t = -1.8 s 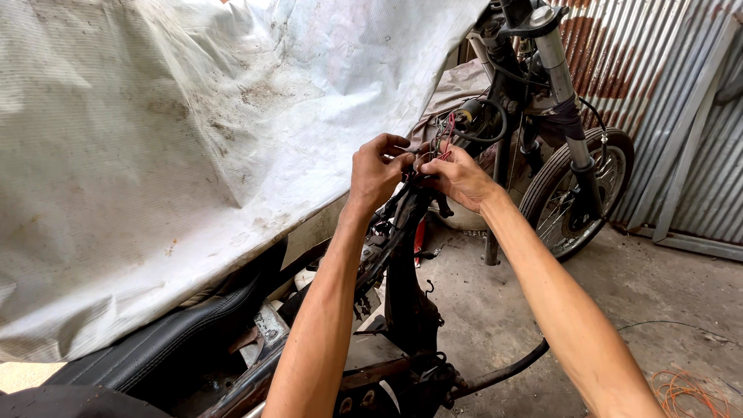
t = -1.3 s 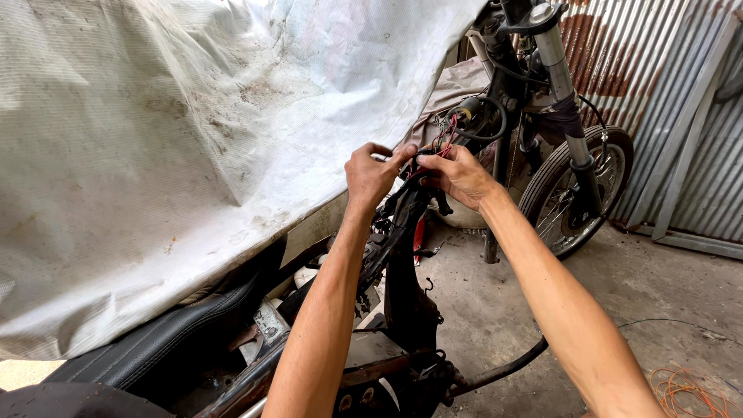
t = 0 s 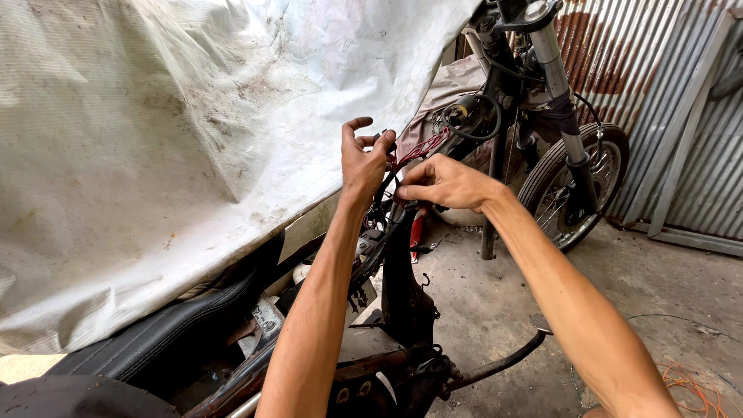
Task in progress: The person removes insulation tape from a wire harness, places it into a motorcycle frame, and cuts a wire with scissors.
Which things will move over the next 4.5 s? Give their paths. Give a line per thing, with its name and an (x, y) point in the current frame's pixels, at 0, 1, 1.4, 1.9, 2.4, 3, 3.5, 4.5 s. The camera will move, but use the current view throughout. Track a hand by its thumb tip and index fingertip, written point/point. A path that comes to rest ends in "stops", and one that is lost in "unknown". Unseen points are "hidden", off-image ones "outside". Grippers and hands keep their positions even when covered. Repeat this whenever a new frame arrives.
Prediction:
red and black wire harness: (406, 160) (390, 151) (400, 164) (408, 156) (412, 162) (421, 159) (418, 163) (406, 162)
black insulation tape: (387, 140) (363, 140) (372, 146) (395, 154) (399, 157) (404, 161) (383, 146) (395, 155)
left hand: (392, 128)/(367, 121) (364, 132)/(365, 124) (374, 138)/(365, 128) (398, 149)/(394, 146) (400, 185)/(410, 166) (405, 162)/(399, 170) (383, 138)/(370, 152) (388, 166)/(393, 157)
right hand: (397, 194)/(392, 194) (402, 160)/(401, 160) (396, 170)/(398, 162) (393, 163)/(395, 153) (392, 177)/(392, 174) (408, 166)/(394, 159) (412, 173)/(403, 176) (393, 162)/(394, 164)

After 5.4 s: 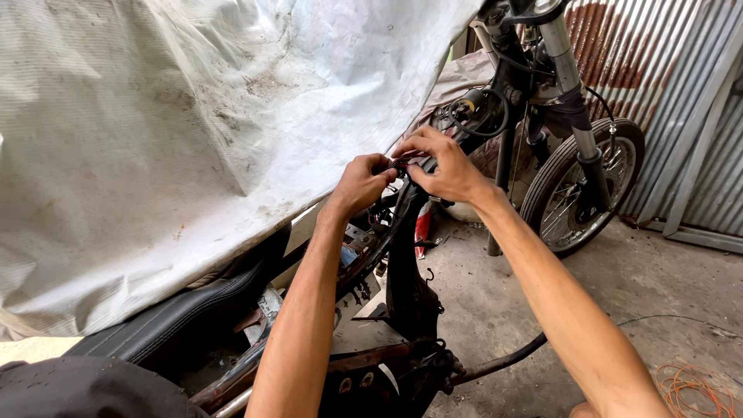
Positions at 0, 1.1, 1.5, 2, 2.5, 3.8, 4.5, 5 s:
red and black wire harness: (411, 161) (400, 174) (403, 160) (399, 161) (399, 165) (395, 162) (383, 178) (382, 178)
black insulation tape: (397, 166) (386, 161) (392, 144) (383, 163) (377, 162) (384, 170) (369, 188) (369, 183)
left hand: (397, 171)/(397, 170) (388, 162)/(390, 157) (389, 144)/(397, 136) (385, 164)/(384, 139) (379, 157)/(384, 143) (390, 184)/(385, 158) (371, 200)/(373, 184) (369, 188)/(365, 179)
right hand: (405, 165)/(393, 155) (386, 188)/(391, 188) (396, 141)/(400, 143) (397, 168)/(391, 160) (390, 169)/(387, 168) (385, 181)/(386, 171) (373, 190)/(367, 175) (370, 184)/(357, 167)

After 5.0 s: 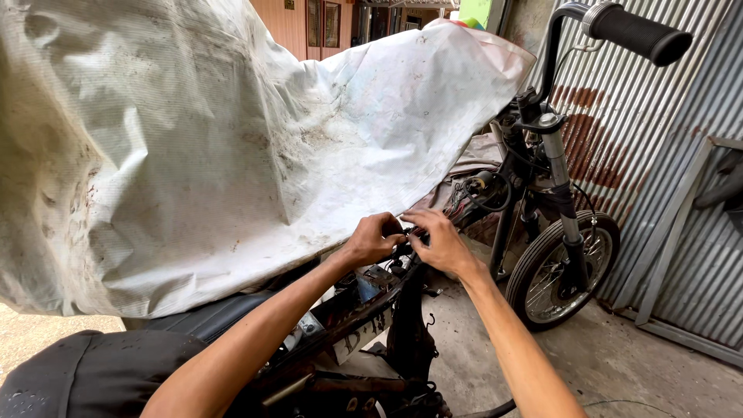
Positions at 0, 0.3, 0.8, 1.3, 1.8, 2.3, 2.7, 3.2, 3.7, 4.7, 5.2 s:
red and black wire harness: (418, 232) (408, 224) (418, 224) (420, 220) (414, 217) (421, 224) (418, 212) (421, 221) (419, 217) (418, 215) (427, 215)
black insulation tape: (405, 235) (396, 223) (407, 231) (407, 231) (403, 226) (405, 231) (406, 223) (413, 224) (411, 218) (398, 211) (414, 227)
left hand: (405, 238)/(402, 231) (400, 229)/(394, 224) (398, 235)/(409, 227) (405, 235)/(407, 226) (398, 225)/(405, 218) (402, 225)/(399, 222) (407, 219)/(402, 213) (410, 237)/(412, 218) (410, 235)/(411, 215) (397, 218)/(395, 215) (403, 236)/(419, 231)
right hand: (409, 236)/(401, 220) (408, 236)/(402, 215) (416, 229)/(417, 221) (409, 233)/(411, 228) (403, 233)/(407, 224) (411, 237)/(406, 229) (414, 227)/(407, 204) (416, 228)/(413, 210) (416, 223)/(417, 200) (411, 226)/(423, 234) (420, 227)/(419, 225)

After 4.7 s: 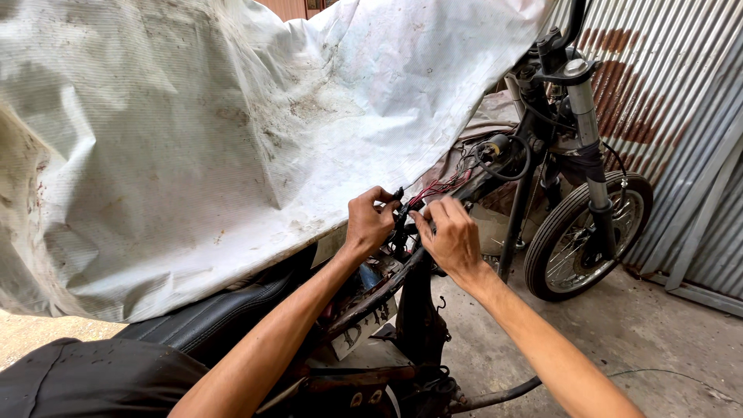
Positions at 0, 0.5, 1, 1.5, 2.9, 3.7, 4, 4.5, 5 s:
red and black wire harness: (420, 199) (431, 198) (428, 201) (434, 199) (432, 201) (434, 199) (439, 193) (424, 200) (432, 200)
black insulation tape: (398, 195) (417, 212) (415, 214) (416, 212) (419, 215) (417, 211) (416, 217) (404, 200) (412, 215)
left hand: (397, 202)/(395, 200) (404, 223)/(422, 217) (409, 219)/(412, 206) (413, 218)/(416, 213) (416, 223)/(416, 204) (414, 226)/(418, 213) (424, 228)/(416, 217) (409, 207)/(404, 205) (413, 225)/(416, 205)
right hand: (412, 213)/(427, 220) (424, 212)/(422, 210) (426, 224)/(419, 220) (428, 211)/(425, 214) (428, 226)/(426, 217) (412, 216)/(415, 209) (428, 197)/(428, 210) (421, 220)/(412, 202) (418, 218)/(418, 215)

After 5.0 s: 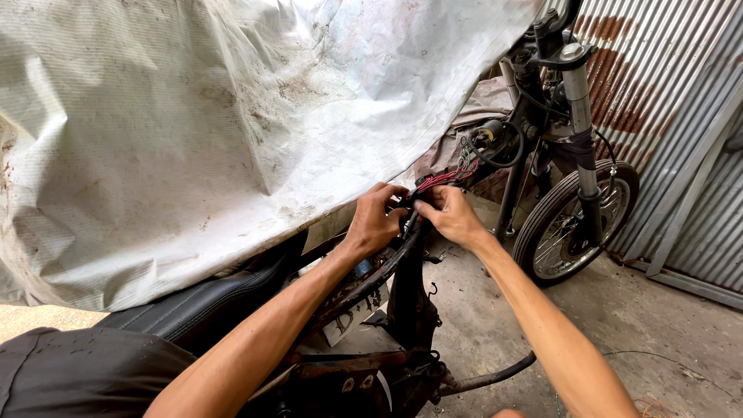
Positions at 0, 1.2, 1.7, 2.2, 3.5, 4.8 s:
red and black wire harness: (424, 186) (412, 183) (420, 189) (420, 186) (409, 192) (412, 210)
left hand: (405, 211)/(408, 190) (396, 202)/(395, 197) (404, 216)/(408, 200) (403, 215)/(411, 201) (393, 196)/(404, 184) (397, 217)/(409, 210)
right hand: (409, 204)/(410, 201) (411, 204)/(414, 181) (418, 208)/(424, 178) (406, 202)/(423, 163) (409, 199)/(405, 180) (406, 219)/(406, 182)

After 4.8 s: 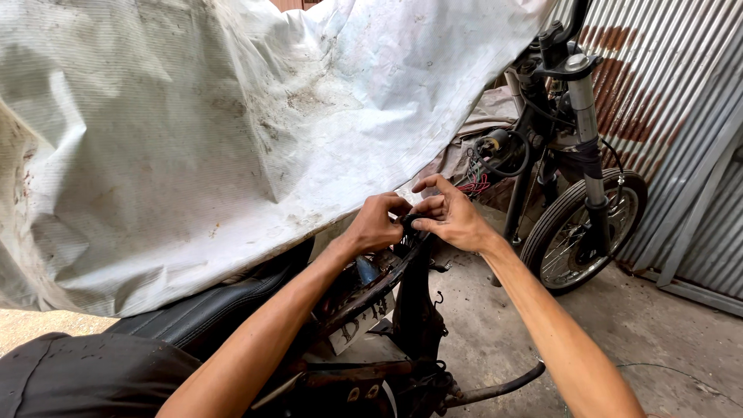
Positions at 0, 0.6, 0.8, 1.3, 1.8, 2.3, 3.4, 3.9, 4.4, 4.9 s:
red and black wire harness: (418, 217) (418, 216) (414, 209) (424, 201) (421, 217) (423, 213) (418, 211) (452, 204) (440, 207) (418, 190)
black insulation tape: (407, 221) (404, 216) (405, 206) (406, 203) (391, 184) (392, 175) (409, 176) (442, 190) (532, 212) hidden
left hand: (403, 224)/(415, 217) (409, 212)/(414, 208) (406, 197)/(409, 199) (414, 209)/(409, 201) (394, 192)/(394, 184) (401, 176)/(396, 173) (420, 173)/(414, 168) (455, 204)/(438, 181) (430, 230)/(422, 213) (407, 205)/(405, 201)
right hand: (412, 226)/(412, 189) (406, 224)/(415, 206) (397, 208)/(415, 205) (410, 200)/(413, 181) (430, 217)/(424, 214) (411, 215)/(413, 205) (425, 190)/(423, 185) (440, 179)/(435, 175) (532, 210)/(530, 209) (514, 250)/(516, 248)

